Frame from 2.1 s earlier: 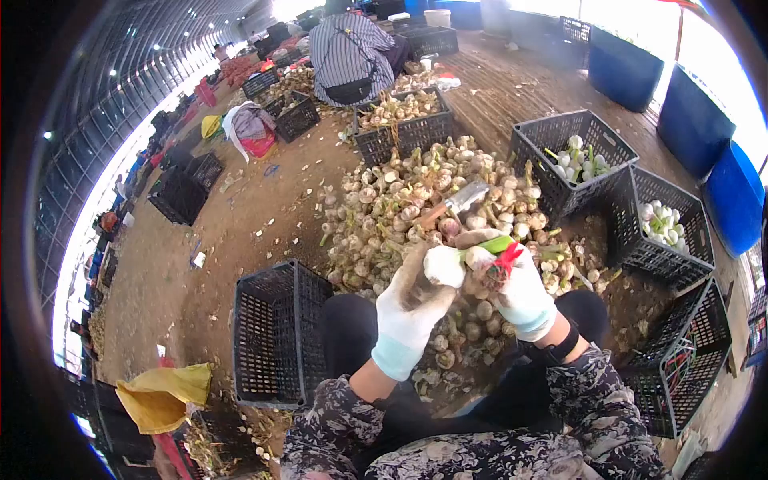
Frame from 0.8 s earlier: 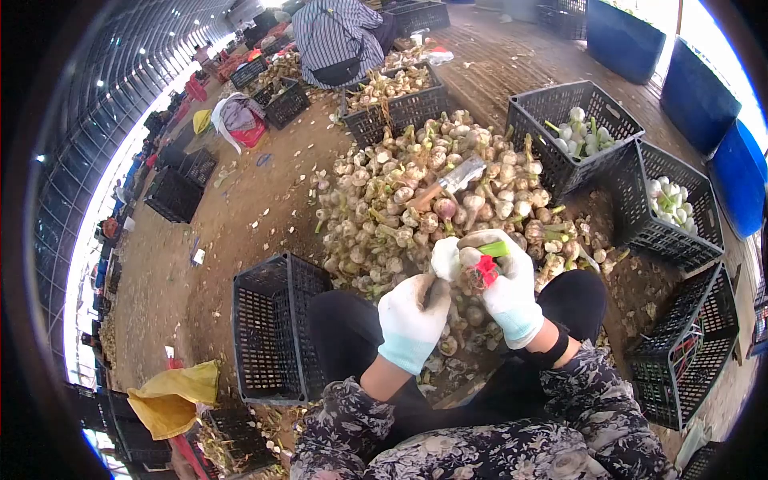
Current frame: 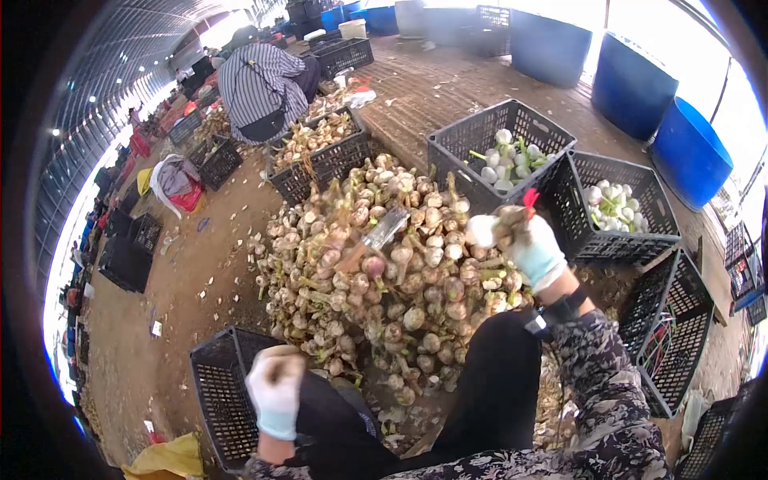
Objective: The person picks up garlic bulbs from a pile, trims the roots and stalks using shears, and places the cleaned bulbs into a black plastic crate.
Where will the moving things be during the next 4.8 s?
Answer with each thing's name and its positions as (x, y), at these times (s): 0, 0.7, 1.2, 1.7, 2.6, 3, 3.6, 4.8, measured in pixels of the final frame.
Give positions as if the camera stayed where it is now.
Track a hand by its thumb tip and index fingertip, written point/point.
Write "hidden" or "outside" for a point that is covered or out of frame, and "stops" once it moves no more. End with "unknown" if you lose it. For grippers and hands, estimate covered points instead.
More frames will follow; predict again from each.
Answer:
small red trimming tool: (529, 202) (528, 184) (483, 126) (529, 150) (539, 237) (559, 299) hidden (540, 230)
black crate with a few cleaned garlic bulbs: (500, 158) (497, 162) (478, 132) (486, 147) stops
black crate with many cleaned garlic bulbs: (610, 210) (610, 210) (610, 210) (611, 204) (566, 216) stops
low stool with blue seat: hidden hidden hidden hidden hidden hidden (429, 452) (505, 454)
left hand: (296, 362)/(294, 361) (238, 436)/(230, 453) (265, 364)/(254, 374) (281, 342)/(271, 348) (295, 407)/(299, 408) (284, 456)/(279, 452) (230, 415)/(228, 397) (499, 463)/(494, 464)
right hand: (515, 209)/(514, 214) (513, 189)/(510, 193) (476, 144)/(477, 147) (527, 152)/(542, 158) (536, 228)/(541, 218) (566, 303)/(569, 288) (597, 367)/(594, 363) (527, 235)/(522, 237)

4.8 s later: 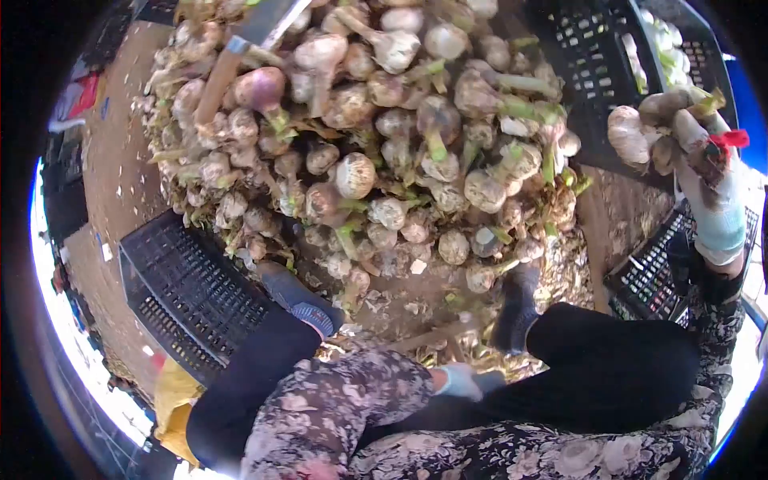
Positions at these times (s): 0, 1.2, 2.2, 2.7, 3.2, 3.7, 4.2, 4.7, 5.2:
small red trimming tool: (725, 142) outside outside outside outside (300, 111) (318, 194) (237, 400) outside
purple-streaked garlic bulb: (631, 134) outside outside outside outside (275, 200) hidden hidden hidden
large garlic bulb with green stalk: hidden hidden hidden hidden hidden hidden hidden (182, 360) (203, 435)
low stool with blue seat: (482, 383) (441, 376) stops
left hand: (474, 398)/(468, 385) outside outside outside outside/(386, 477) (173, 295)/(182, 278) (130, 273)/(134, 258) (127, 355)/(172, 308) (220, 472)/(168, 371)
right hand: (693, 121)/(659, 100) outside outside outside/(458, 479) outside (306, 140)/(286, 130) (326, 188)/(313, 152) (232, 358)/(118, 340) (205, 454)/(202, 432)

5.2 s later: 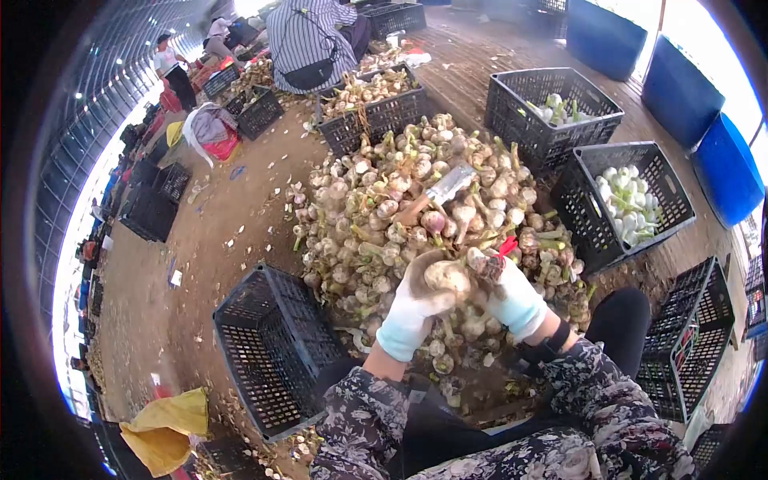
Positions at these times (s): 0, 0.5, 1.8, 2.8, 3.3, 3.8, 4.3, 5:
small red trimming tool: (504, 250) (496, 264) (496, 280) (505, 354) (526, 306) (536, 291) (547, 292) (508, 291)
large garlic bulb with green stalk: (446, 281) (441, 273) (448, 271) (472, 329) (485, 320) (483, 310) (493, 315) (461, 306)
left hand: (449, 295)/(443, 256) (458, 300)/(433, 249) (453, 281)/(439, 251) (484, 343)/(484, 295) (487, 340)/(490, 294) (488, 324)/(487, 298) (486, 332)/(485, 290) (437, 276)/(460, 279)
right hand: (474, 258)/(466, 262) (462, 258)/(460, 260) (474, 279)/(470, 263) (502, 344)/(500, 332) (497, 310)/(499, 293) (514, 291)/(505, 293) (515, 307)/(508, 288) (491, 293)/(485, 282)

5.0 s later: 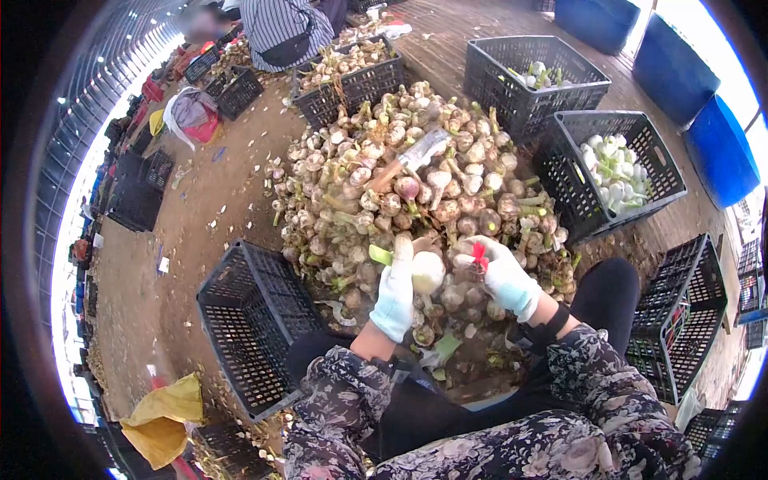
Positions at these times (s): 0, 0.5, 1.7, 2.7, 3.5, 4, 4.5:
small red trimming tool: (479, 256) (447, 292) (446, 280) (389, 330) (419, 201) (374, 198) hidden
large garlic bulb with green stalk: (425, 271) (423, 274) (395, 304) (387, 309) (246, 317) stops
garlic bulb with pale stalk: hidden hidden hidden hidden hidden (337, 271) (339, 252)
wooden-handled knife: (409, 158) (409, 158) (409, 158) (409, 158) (409, 158) (409, 158) (441, 127)
left hand: (399, 240)/(428, 243) (408, 243)/(429, 247) (379, 282)/(391, 246) (348, 285)/(355, 251) (319, 265)/(304, 254) (320, 252)/(354, 249) (326, 237)/(339, 250)
right hand: (458, 258)/(455, 247) (438, 282)/(450, 267) (416, 292)/(408, 284) (387, 320)/(371, 306) (434, 200)/(446, 194) (371, 210)/(357, 196) (414, 172)/(411, 167)

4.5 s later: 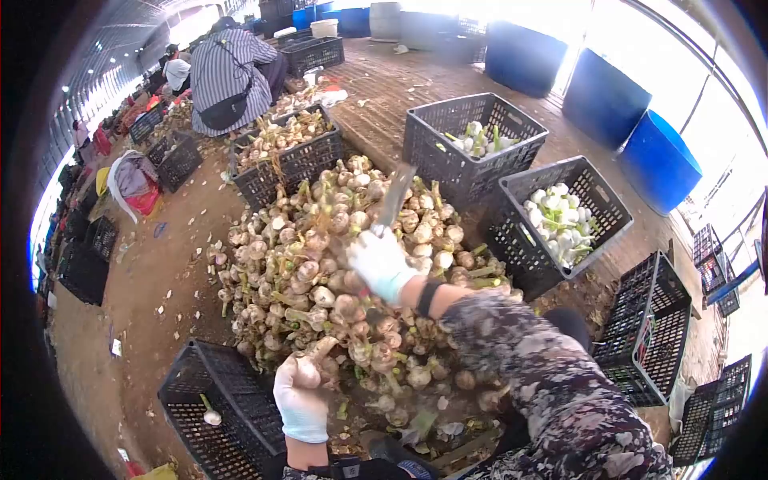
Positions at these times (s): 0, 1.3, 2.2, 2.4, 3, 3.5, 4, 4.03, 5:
small red trimming tool: hidden (496, 201) (429, 329) (418, 350) (405, 369) (392, 352) (415, 380) (415, 386) (447, 388)
garlic bulb with pale stalk: (307, 371) (370, 344) (369, 354) (370, 375) (355, 392) (362, 378) (360, 375) (361, 377) (384, 420)
left hand: (290, 356)/(307, 370) (353, 333)/(367, 331) (399, 371)/(349, 331) (391, 387)/(360, 360) (388, 402)/(337, 375) (388, 395)/(339, 364) (381, 388)/(345, 353) (381, 391)/(348, 355) (405, 437)/(389, 392)
right hand: (366, 268)/(363, 264) (507, 200)/(516, 200) (409, 370)/(385, 348) (389, 382)/(368, 351) (369, 392)/(366, 378) (382, 361)/(372, 360) (383, 382)/(379, 370) (384, 385)/(380, 371) (442, 395)/(436, 389)

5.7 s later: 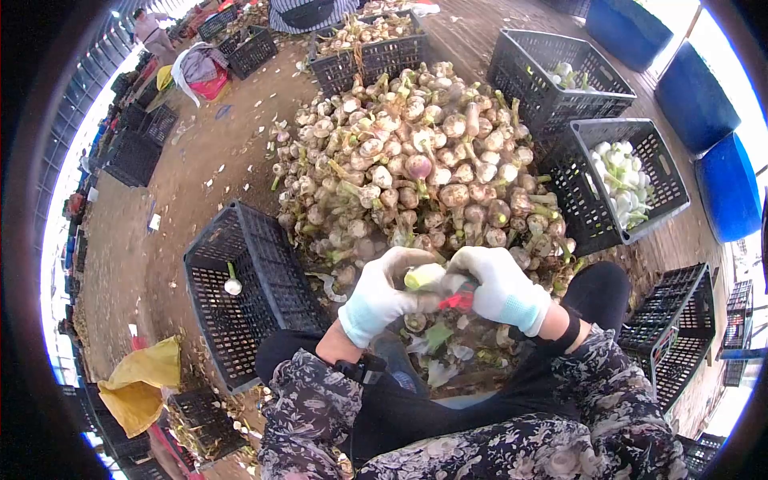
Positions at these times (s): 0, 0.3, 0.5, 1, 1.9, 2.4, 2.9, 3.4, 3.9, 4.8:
small red trimming tool: (456, 301) (484, 255) (442, 289) (430, 285) (436, 343) (473, 302) (452, 278) (434, 255) (416, 306) (387, 312)
garlic bulb with pale stalk: (427, 280) (426, 257) (400, 264) (387, 268) (393, 301) (404, 296) (348, 275) (372, 289) (362, 292) (367, 269)
left hand: (439, 301)/(431, 256) (426, 273)/(426, 237) (382, 241)/(392, 229) (390, 252)/(400, 237) (376, 251)/(392, 272) (381, 244)/(397, 258) (304, 222)/(321, 245) (337, 224)/(356, 255) (356, 235)/(363, 245) (335, 231)/(366, 242)
right hand: (450, 284)/(454, 273) (453, 250)/(445, 236) (424, 274)/(429, 263) (409, 275)/(419, 261) (419, 330)/(411, 321) (437, 308)/(423, 308) (424, 285)/(424, 288) (390, 280)/(380, 277) (390, 298)/(376, 269) (389, 288)/(371, 260)

